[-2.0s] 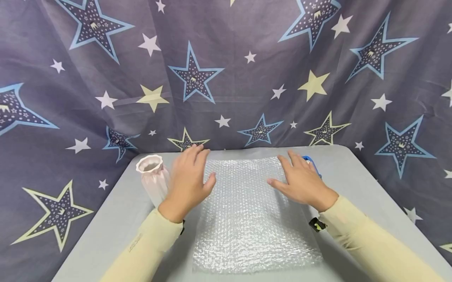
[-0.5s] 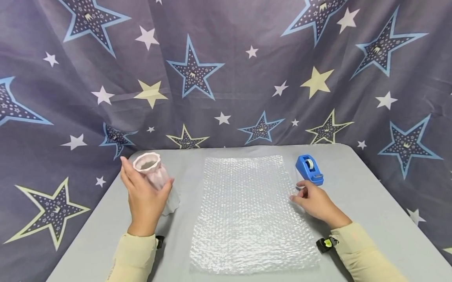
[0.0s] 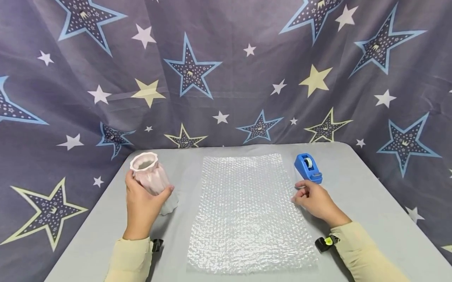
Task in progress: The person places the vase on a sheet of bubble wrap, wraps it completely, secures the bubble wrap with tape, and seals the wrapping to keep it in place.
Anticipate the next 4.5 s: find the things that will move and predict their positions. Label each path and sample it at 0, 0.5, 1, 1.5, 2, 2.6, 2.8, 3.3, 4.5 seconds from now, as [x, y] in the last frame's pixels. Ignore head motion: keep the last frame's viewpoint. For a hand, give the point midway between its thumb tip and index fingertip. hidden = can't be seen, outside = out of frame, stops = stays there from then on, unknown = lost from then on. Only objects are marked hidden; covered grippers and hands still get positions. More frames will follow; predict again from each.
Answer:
pale pink ribbed vase: [155, 183] [156, 184] [161, 185] [171, 185] [191, 190] [211, 200] [216, 202] [228, 210] [247, 231]
left hand: [148, 177] [150, 180] [157, 180] [167, 180] [189, 186] [212, 197] [217, 199] [228, 207] [249, 229]

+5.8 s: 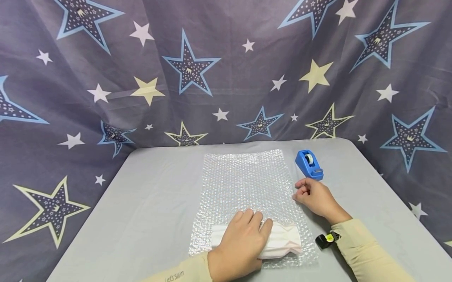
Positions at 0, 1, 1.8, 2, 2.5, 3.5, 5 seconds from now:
pale pink ribbed vase: [256, 240] [258, 243] [256, 241] [256, 241] [256, 240] [255, 234] [256, 229]
left hand: [258, 239] [251, 237] [248, 238] [248, 238] [247, 241] [248, 234] [247, 231]
right hand: [289, 191] [289, 191] [281, 189] [276, 192] [263, 209] [253, 234] [255, 228]

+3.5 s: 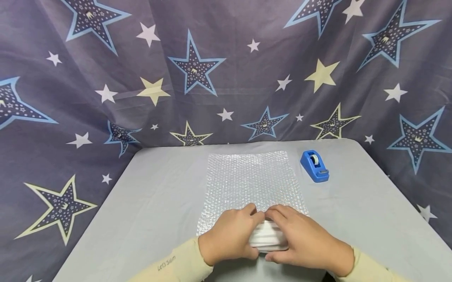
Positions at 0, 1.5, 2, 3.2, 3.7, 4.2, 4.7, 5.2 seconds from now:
pale pink ribbed vase: [260, 234] [261, 229] [260, 229] [259, 226] [259, 224] [259, 217] stops
left hand: [253, 234] [251, 231] [253, 227] [252, 228] [249, 227] [248, 219] [249, 217] [249, 216]
right hand: [258, 234] [260, 228] [260, 227] [259, 223] [260, 225] [260, 217] stops

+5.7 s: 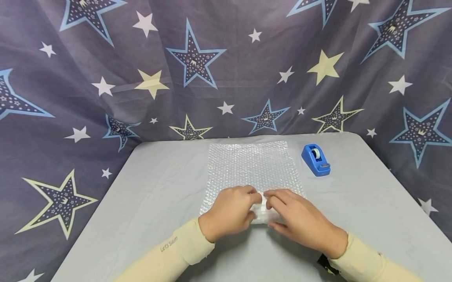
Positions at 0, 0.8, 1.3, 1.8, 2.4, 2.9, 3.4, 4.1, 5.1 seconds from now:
pale pink ribbed vase: [258, 208] [258, 206] [259, 204] [258, 203] [258, 201] stops
left hand: [249, 207] [250, 202] [249, 199] [250, 197] [250, 196] [242, 198] [243, 205] [241, 206] [243, 201]
right hand: [263, 215] [263, 217] [262, 213] [266, 212] [265, 211] [265, 209] [265, 208] stops

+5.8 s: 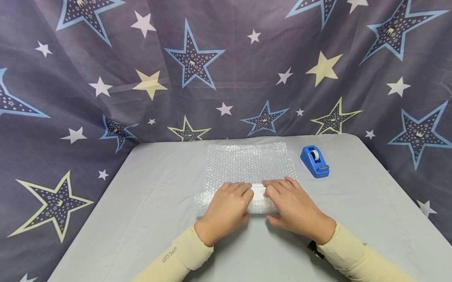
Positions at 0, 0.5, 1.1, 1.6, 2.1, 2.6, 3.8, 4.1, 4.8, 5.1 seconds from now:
left hand: [241, 203] [240, 199] [241, 198] [241, 197] [240, 198] [241, 196] [239, 192] stops
right hand: [261, 206] [261, 201] [260, 199] [259, 199] [260, 200] [261, 196] [261, 193] stops

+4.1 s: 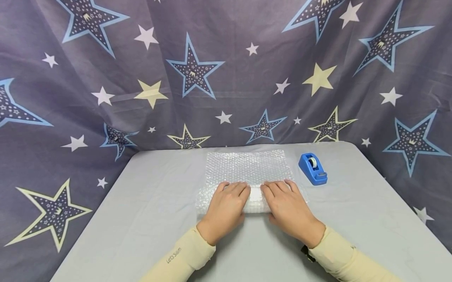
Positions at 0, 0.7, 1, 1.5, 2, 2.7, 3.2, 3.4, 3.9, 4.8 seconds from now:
pale pink ribbed vase: [254, 199] [254, 198] [253, 199] [254, 205] [256, 212] stops
clear bubble wrap sheet: [250, 186] [250, 185] [250, 186] [252, 192] [253, 199] stops
left hand: [239, 198] [237, 195] [237, 197] [237, 205] [237, 212] [239, 214] [238, 211] stops
right hand: [260, 199] [261, 196] [260, 198] [263, 204] [267, 212] [267, 213] [265, 213] stops

